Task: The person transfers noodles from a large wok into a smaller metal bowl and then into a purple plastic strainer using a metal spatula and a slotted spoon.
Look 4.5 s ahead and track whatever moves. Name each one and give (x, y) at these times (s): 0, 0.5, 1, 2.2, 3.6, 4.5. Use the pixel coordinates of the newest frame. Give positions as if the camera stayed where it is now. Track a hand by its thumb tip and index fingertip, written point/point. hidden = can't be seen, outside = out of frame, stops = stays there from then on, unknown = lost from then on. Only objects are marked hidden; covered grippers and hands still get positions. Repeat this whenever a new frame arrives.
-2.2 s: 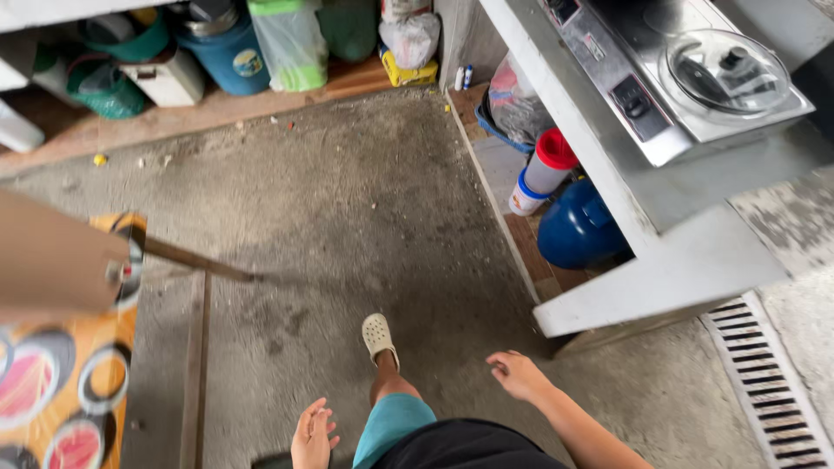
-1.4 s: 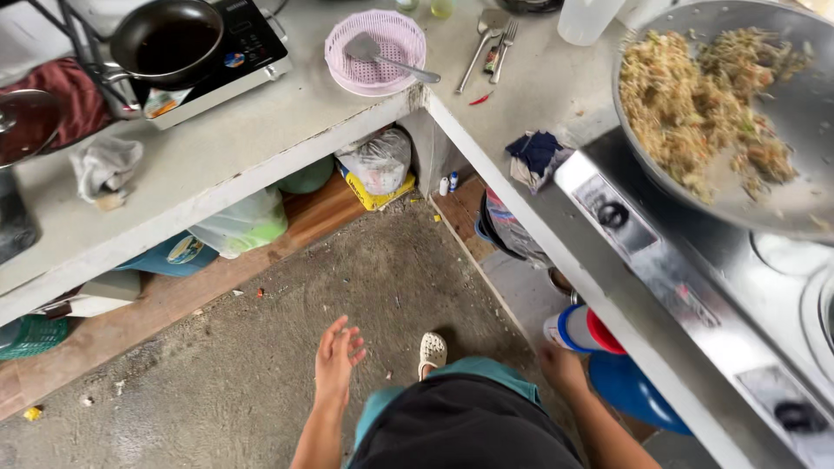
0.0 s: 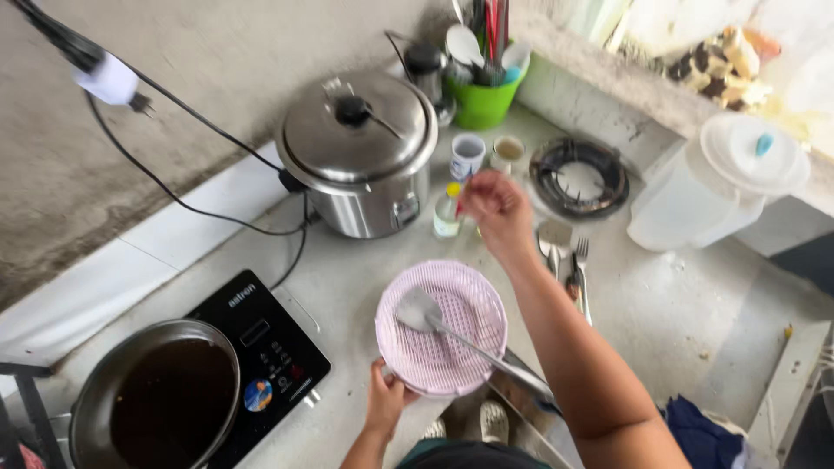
purple plastic strainer: (440, 327) (440, 332) (479, 266) (596, 304) (679, 277) (679, 277)
long-handled metal spatula: (469, 343) (469, 343) (469, 343) (566, 326) outside outside
stir-fried noodles with vegetables: (800, 271) (800, 271) (800, 271) (800, 271) (832, 288) outside
left hand: (400, 375)/(387, 359) (399, 365)/(388, 355) (423, 317)/(415, 303) (493, 318)/(489, 311) (525, 305)/(510, 291) (542, 314)/(527, 297)

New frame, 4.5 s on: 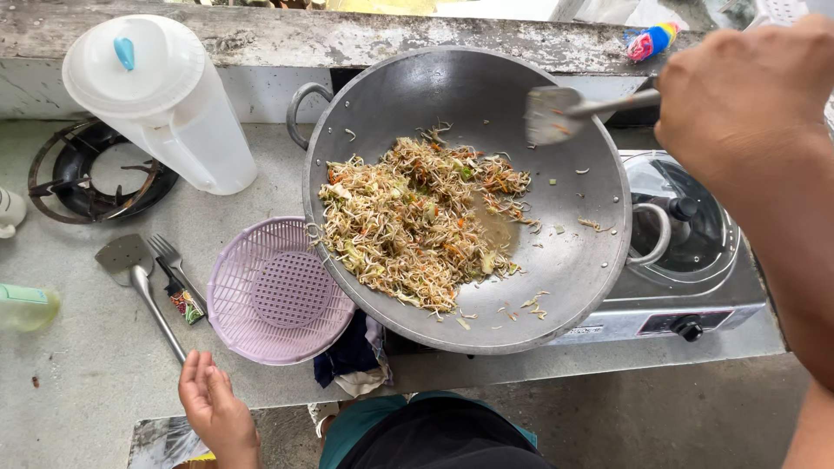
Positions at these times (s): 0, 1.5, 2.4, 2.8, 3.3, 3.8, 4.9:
long-handled metal spatula: (610, 106) (625, 161) (534, 267) (567, 230) (556, 180) (516, 195) (517, 202)
stir-fried noodles with vegetables: (410, 219) (410, 219) (424, 218) (413, 227) (424, 244) (434, 245) (440, 217)
left hand: (209, 370)/(194, 353) (224, 354)/(210, 331) (245, 358)/(238, 334) (254, 361)/(246, 339) (282, 358)/(265, 330) (385, 281)/(354, 248) (398, 222)/(395, 197)
right hand: (687, 93)/(697, 104) (657, 119)/(643, 117) (597, 224)/(587, 224) (644, 212)/(638, 199) (611, 171)/(608, 163) (549, 188)/(539, 184) (542, 202)/(549, 201)

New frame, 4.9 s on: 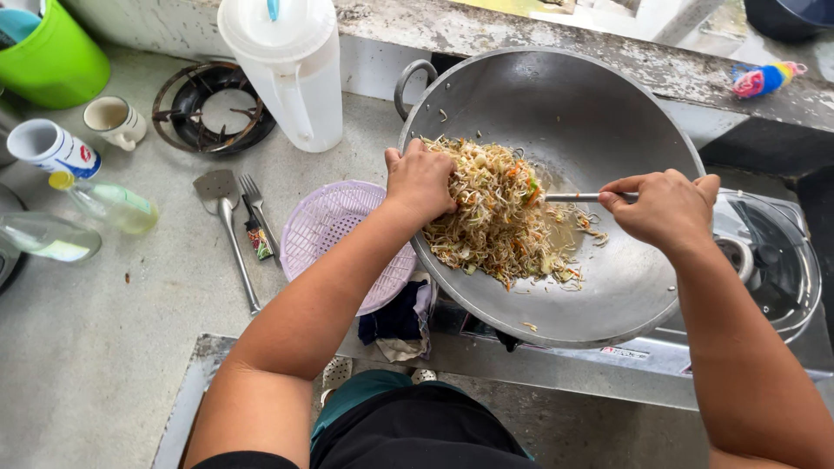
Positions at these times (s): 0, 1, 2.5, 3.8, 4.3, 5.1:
long-handled metal spatula: (573, 197) (567, 181) (320, 249) (314, 246) (316, 255) (306, 253)
stir-fried noodles with vegetables: (493, 206) (482, 147) (318, 236) (268, 234) stops
left hand: (449, 209)/(448, 183) (419, 139)/(425, 119) (299, 216)/(307, 211) (301, 294)/(307, 283) (315, 283)/(313, 279) (300, 300)/(295, 298)
right hand: (601, 198)/(609, 199) (607, 188)/(614, 187) (349, 239)/(359, 242) (350, 299)/(343, 272) (347, 307)/(345, 282) (345, 303)/(341, 276)

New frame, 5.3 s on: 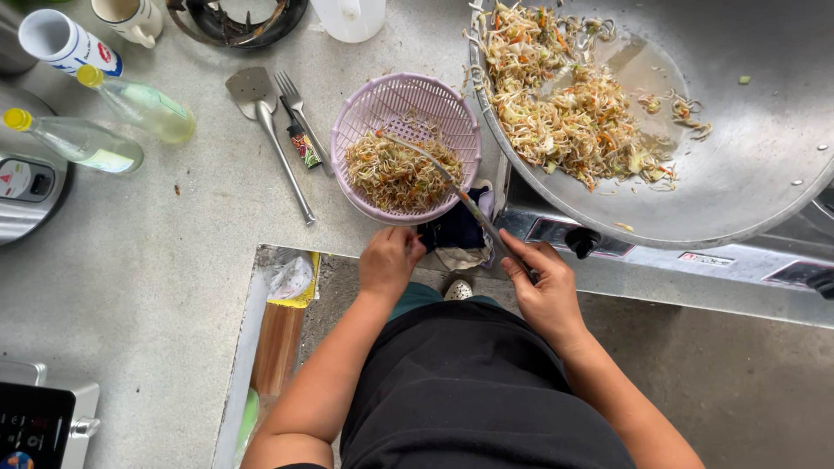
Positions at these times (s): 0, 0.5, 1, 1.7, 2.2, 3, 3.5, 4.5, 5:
long-handled metal spatula: (467, 201) (457, 202) (438, 217) (440, 210) (444, 205) (461, 190) (459, 224) (450, 213) (449, 214)
left hand: (417, 240)/(410, 238) (434, 242)/(425, 235) (425, 239)/(419, 232) (415, 239)/(410, 240) (416, 244)/(416, 248) (391, 164)/(397, 149) (396, 82)/(406, 73) (380, 113)/(387, 99) (376, 80)/(373, 79)
right hand: (504, 261)/(503, 231) (499, 266)/(496, 237) (485, 277)/(479, 249) (484, 277)/(479, 248) (477, 277)/(477, 249) (470, 261)/(480, 238) (462, 287)/(474, 266) (447, 274)/(460, 255) (445, 275)/(457, 255)

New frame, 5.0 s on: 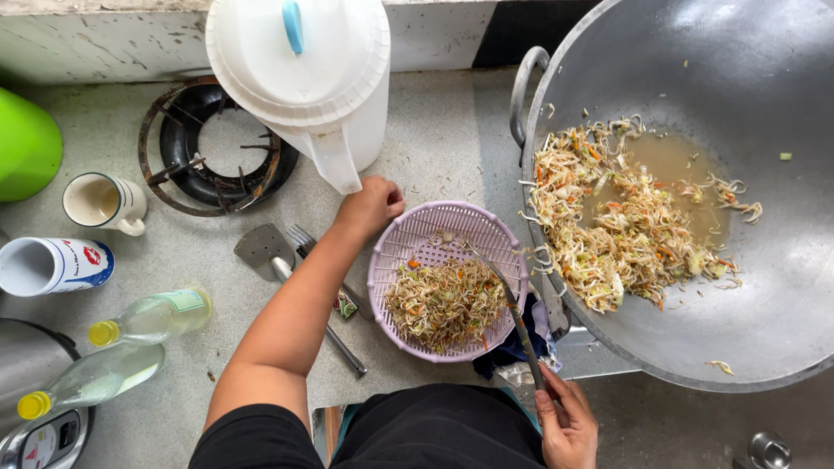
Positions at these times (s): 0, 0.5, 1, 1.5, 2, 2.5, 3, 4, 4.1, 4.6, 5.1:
long-handled metal spatula: (519, 323) (507, 350) (814, 193) (820, 154) (802, 160) (791, 132) outside (574, 189) (576, 191) (562, 198) (720, 235)
stir-fried noodles with vegetables: (444, 301) (444, 301) (444, 301) (622, 212) (643, 171) (653, 168) (711, 130) (517, 211) (520, 209) (507, 221) (518, 270)
left hand: (404, 203)/(398, 202) (391, 205)/(387, 201) (388, 298)/(386, 285) (694, 302)/(659, 256) (694, 219)/(694, 218) (703, 206)/(691, 175) (714, 156)/(718, 112) (476, 199)/(479, 172) (477, 197)/(479, 176) (485, 202)/(487, 184) (499, 218)/(498, 208)
right hand: (539, 395)/(544, 368) (569, 420)/(556, 387) outside outside outside outside outside (617, 181)/(626, 174) (623, 176)/(635, 163) (617, 177)/(622, 174) outside

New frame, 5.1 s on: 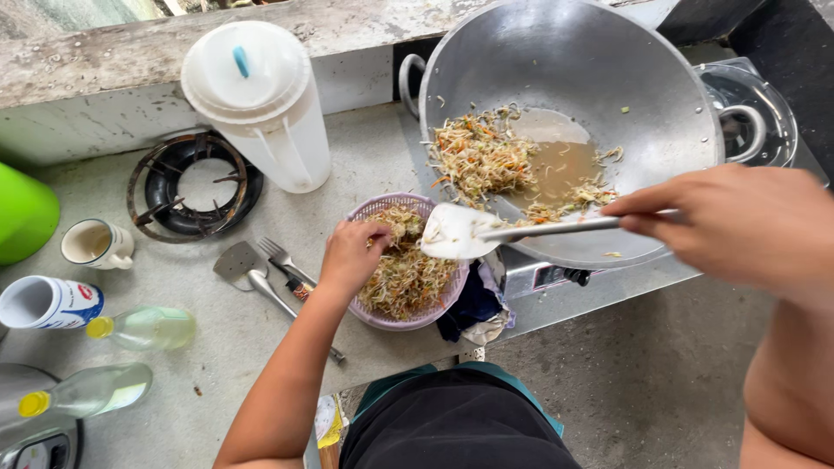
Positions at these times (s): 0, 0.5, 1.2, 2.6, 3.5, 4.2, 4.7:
long-handled metal spatula: (534, 231) (682, 186) (616, 180) (533, 223) (525, 270) (505, 273) (516, 262)
stir-fried noodles with vegetables: (404, 271) (404, 271) (529, 194) (473, 238) (444, 232) (451, 230) (448, 237)
left hand: (390, 238)/(389, 229) (517, 237)/(490, 174) (517, 226)/(520, 194) (479, 250)/(470, 207) (452, 286)/(433, 260) (434, 281)/(426, 266) (435, 278)/(428, 264)
right hand: (632, 225)/(624, 214) (748, 177)/(737, 169) (659, 166)/(648, 162) (570, 239)/(582, 237) (565, 316)/(554, 284) (552, 312)/(536, 283) (564, 320)/(554, 286)

